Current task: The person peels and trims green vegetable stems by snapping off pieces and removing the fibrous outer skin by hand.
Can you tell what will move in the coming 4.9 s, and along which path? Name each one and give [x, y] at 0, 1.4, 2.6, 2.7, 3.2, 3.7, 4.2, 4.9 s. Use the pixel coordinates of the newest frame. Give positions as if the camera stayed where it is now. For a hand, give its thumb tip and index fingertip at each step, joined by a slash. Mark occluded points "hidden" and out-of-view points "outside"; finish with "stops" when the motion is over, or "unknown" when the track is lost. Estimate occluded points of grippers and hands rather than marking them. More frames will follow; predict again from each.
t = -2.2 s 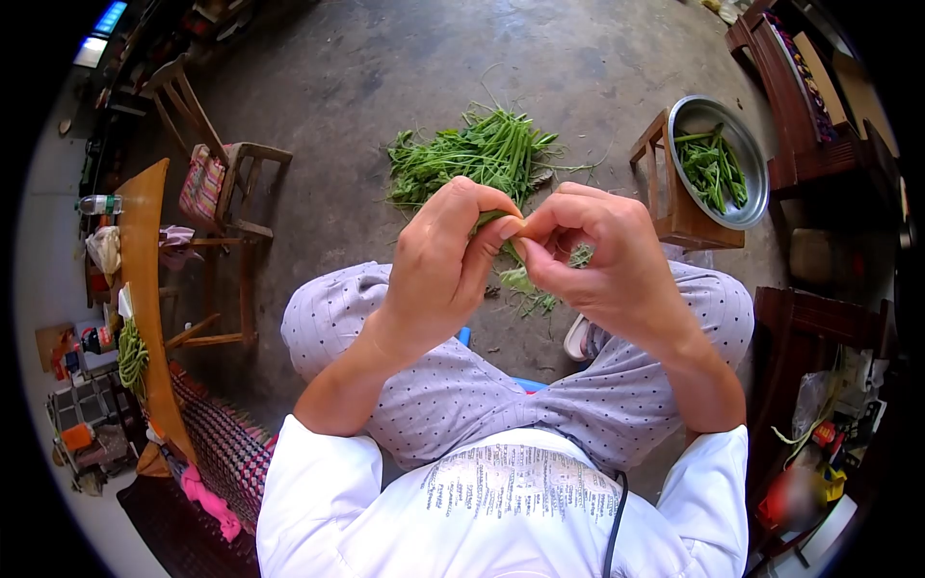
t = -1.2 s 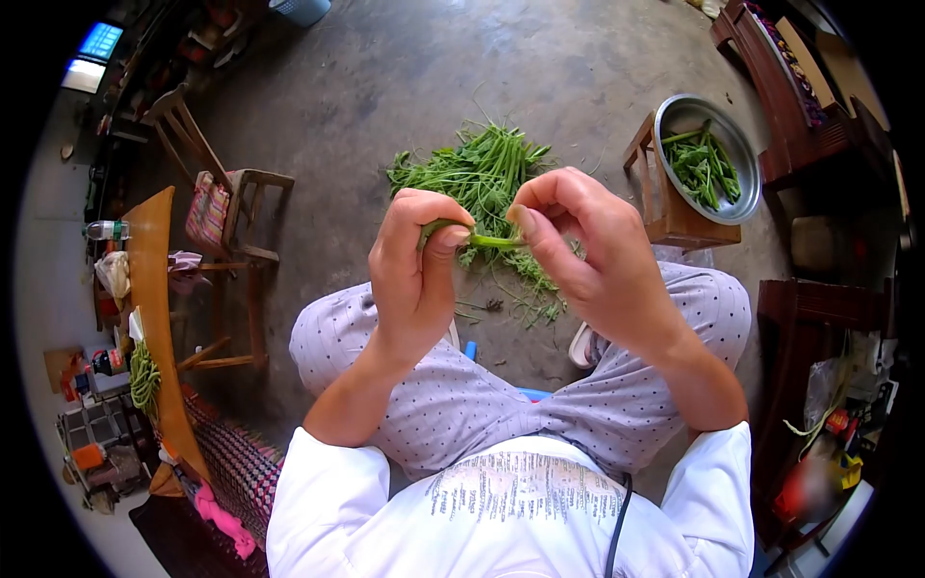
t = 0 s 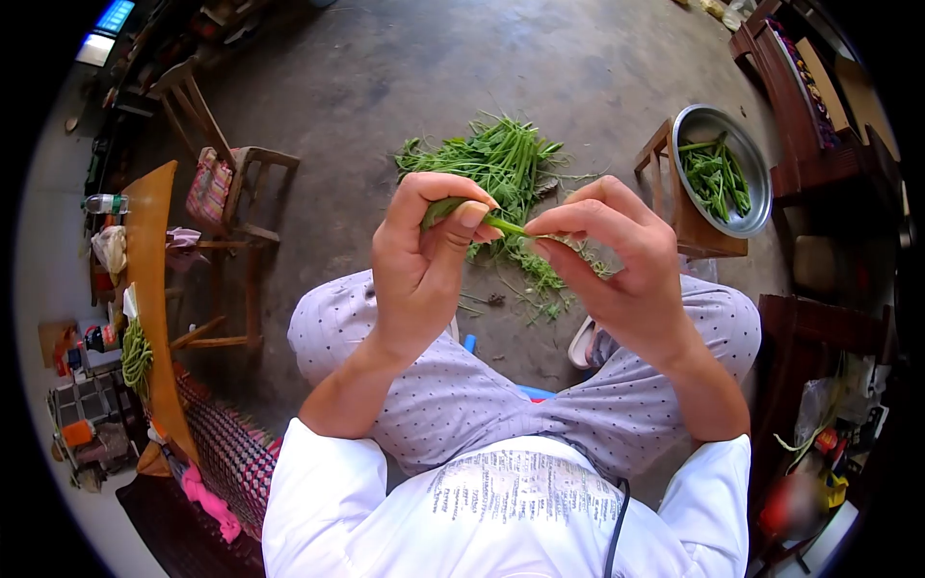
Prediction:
short green shoot with curled leaves: [499, 224] [502, 221] [492, 215] [491, 216] [501, 220] [484, 229] [509, 233] [534, 236]
left hand: [479, 209]/[477, 192] [507, 224]/[501, 204] [506, 220]/[500, 200] [505, 219]/[499, 200] [499, 218]/[492, 194] [472, 227]/[461, 205] [480, 233]/[466, 217] [518, 248]/[524, 226]
right hand: [545, 245]/[546, 226] [546, 238]/[544, 223] [543, 243]/[538, 223] [544, 246]/[536, 223] [555, 232]/[542, 217] [628, 201]/[623, 192] [573, 255]/[569, 226] [582, 230]/[580, 216]

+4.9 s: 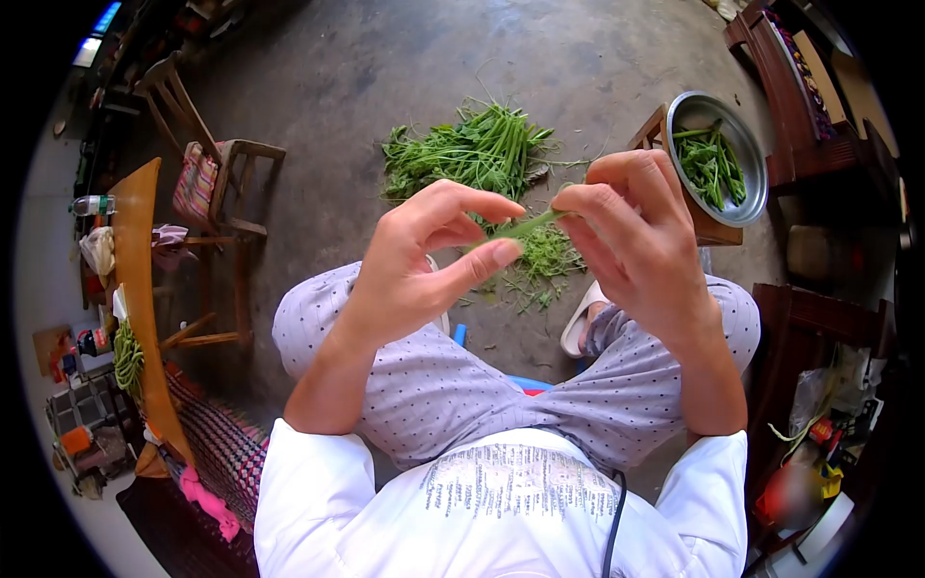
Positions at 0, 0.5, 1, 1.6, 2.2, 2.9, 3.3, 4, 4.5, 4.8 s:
short green shoot with curled leaves: [523, 227] [505, 227] [503, 220] [507, 210] [502, 208] [487, 202] [498, 210] [502, 210] [506, 212] [499, 209]
left hand: [506, 239]/[513, 216] [483, 210]/[497, 192] [496, 217]/[501, 208] [507, 220]/[509, 209] [496, 215]/[493, 190] [466, 200]/[473, 170] [491, 217]/[498, 185] [491, 217]/[498, 185] [514, 225]/[503, 169] [501, 219]/[481, 165]
right hand: [575, 219]/[573, 205] [535, 247]/[537, 221] [527, 235]/[527, 223] [534, 228]/[537, 212] [543, 218]/[549, 209] [584, 211]/[587, 195] [545, 221]/[546, 209] [535, 221]/[547, 210] [545, 218]/[550, 205] [547, 215]/[547, 203]

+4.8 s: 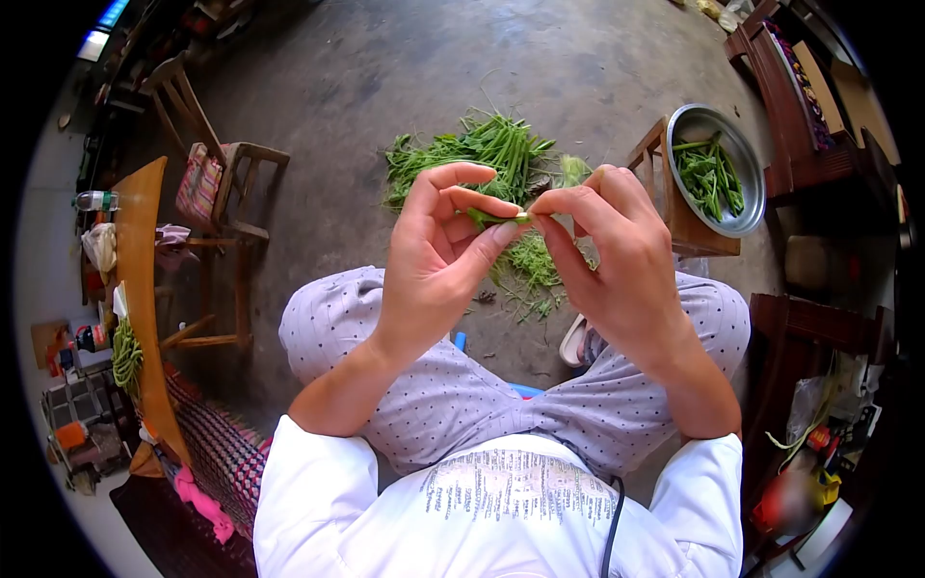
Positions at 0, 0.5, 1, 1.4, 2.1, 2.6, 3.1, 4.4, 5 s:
short green shoot with curled leaves: [506, 218] [493, 216] [490, 224] [487, 228] [487, 229] [487, 231] [495, 230] [499, 216] [519, 221]
left hand: [508, 228]/[490, 175] [505, 227]/[474, 168] [501, 232]/[476, 174] [497, 238]/[475, 181] [500, 241]/[480, 183] [493, 237]/[478, 185] [506, 245]/[482, 182] [467, 239]/[428, 168] [487, 221]/[503, 218]
right hand: [552, 224]/[552, 213] [542, 233]/[544, 218] [541, 245]/[530, 225] [530, 251]/[521, 227] [532, 255]/[519, 227] [522, 245]/[505, 221] [534, 231]/[527, 212] [646, 168]/[647, 157] [566, 191]/[546, 187]

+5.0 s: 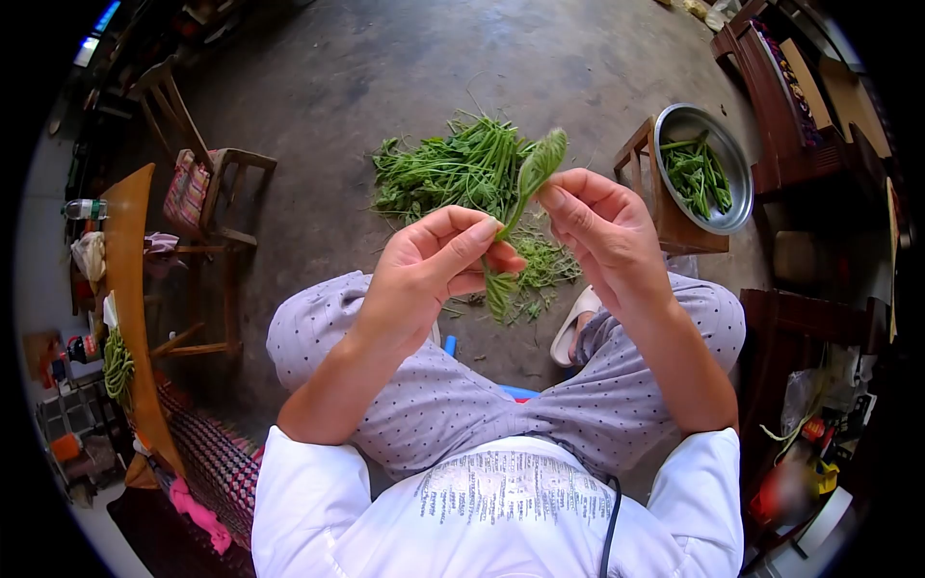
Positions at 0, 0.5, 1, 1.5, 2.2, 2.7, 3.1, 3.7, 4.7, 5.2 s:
short green shoot with curled leaves: [510, 224] [501, 229] [502, 231] [516, 235] [514, 235] [513, 237] [515, 239] [518, 243] [518, 244] [519, 225]
left hand: [478, 225]/[493, 221] [473, 221]/[502, 235] [475, 224]/[501, 246] [499, 235]/[528, 237] [503, 237]/[526, 245] [503, 238]/[524, 250] [505, 238]/[529, 251] [506, 243]/[530, 254] [510, 266]/[513, 252] [495, 255]/[490, 239]
right hand: [557, 193]/[536, 190] [541, 207]/[517, 206] [584, 195]/[563, 193] [537, 235]/[525, 228] [533, 230]/[524, 230] [532, 235]/[525, 234] [533, 237]/[531, 243] [533, 246]/[534, 238] [587, 215]/[574, 202] [577, 222]/[559, 175]

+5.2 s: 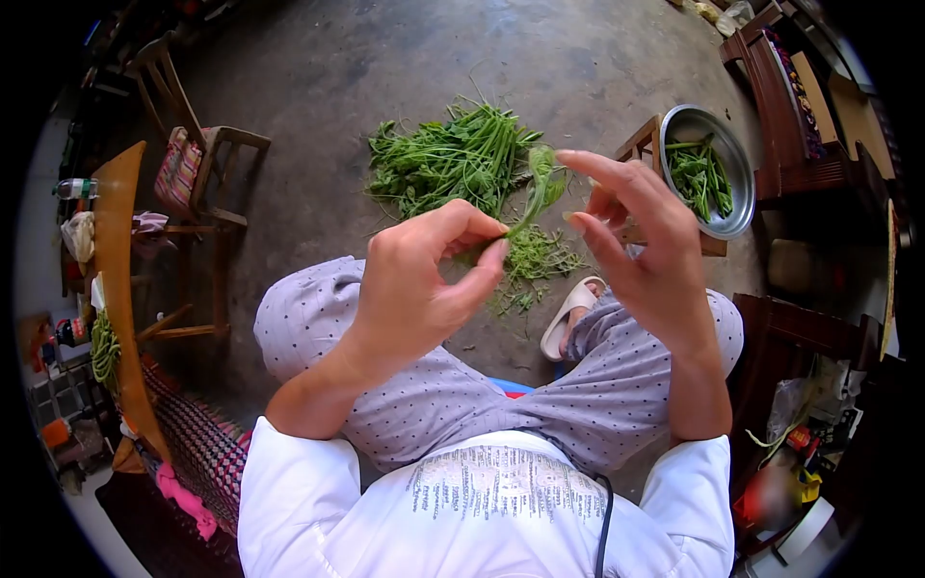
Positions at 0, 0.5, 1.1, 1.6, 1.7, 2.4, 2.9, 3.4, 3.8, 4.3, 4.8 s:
short green shoot with curled leaves: [526, 220] [486, 230] [584, 239] hidden hidden hidden hidden hidden hidden hidden hidden
long green stem with leafy tip: hidden hidden hidden hidden hidden hidden hidden [550, 130] [618, 155] [645, 127] [510, 95]
left hand: [498, 249]/[494, 233] [477, 199]/[469, 184] [499, 153]/[501, 136] [548, 192]/[547, 159] [594, 219]/[587, 168] [508, 245]/[501, 239] [502, 167]/[488, 154] [535, 156]/[535, 139] [571, 171]/[581, 136] [589, 133]/[629, 93] [507, 73]/[517, 50]
right hand: [587, 220]/[573, 170] [605, 216]/[581, 183] [602, 216]/[598, 215] [725, 154]/[685, 151] [708, 150]/[652, 153] [602, 206]/[607, 185] [612, 197]/[616, 173] [641, 129]/[639, 121] [738, 128]/[704, 119] [821, 174]/[786, 154] [644, 82]/[638, 88]

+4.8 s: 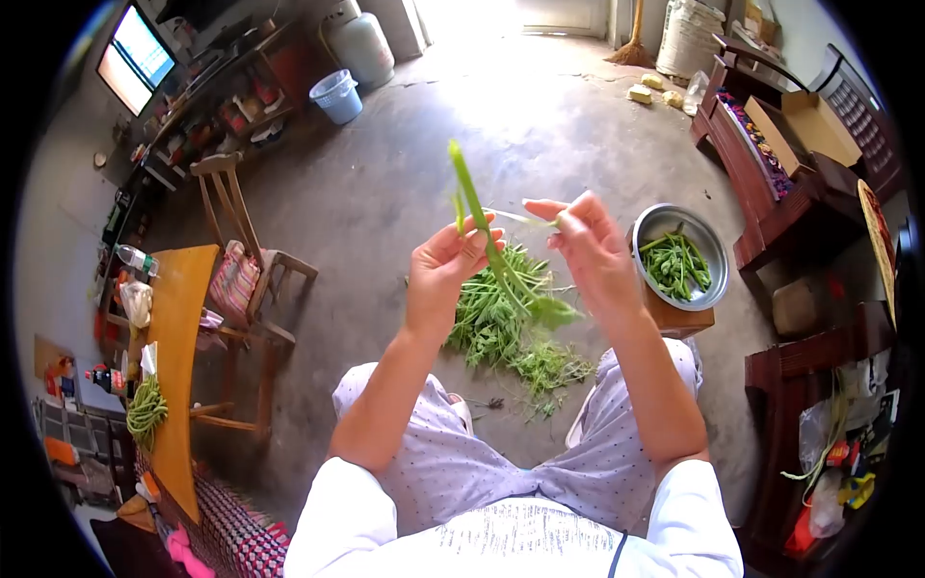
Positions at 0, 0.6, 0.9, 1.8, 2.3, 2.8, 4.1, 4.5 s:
long green stem with leafy tip: [488, 246] [438, 249] [415, 254] [506, 289] [415, 259] [497, 291] [503, 294] [503, 297]
left hand: [484, 234]/[490, 218] [403, 214]/[412, 195] [385, 214]/[405, 209] [498, 260]/[514, 260] [380, 222]/[391, 214] [480, 278]/[492, 267] [498, 297]/[503, 283] [493, 291]/[502, 279]
right hand: [554, 222]/[553, 226] [584, 335]/[578, 329] [605, 348]/[606, 344] [537, 287]/[532, 280] [590, 384]/[588, 380] [531, 286]/[530, 268] [523, 295]/[524, 285] [521, 298]/[522, 289]

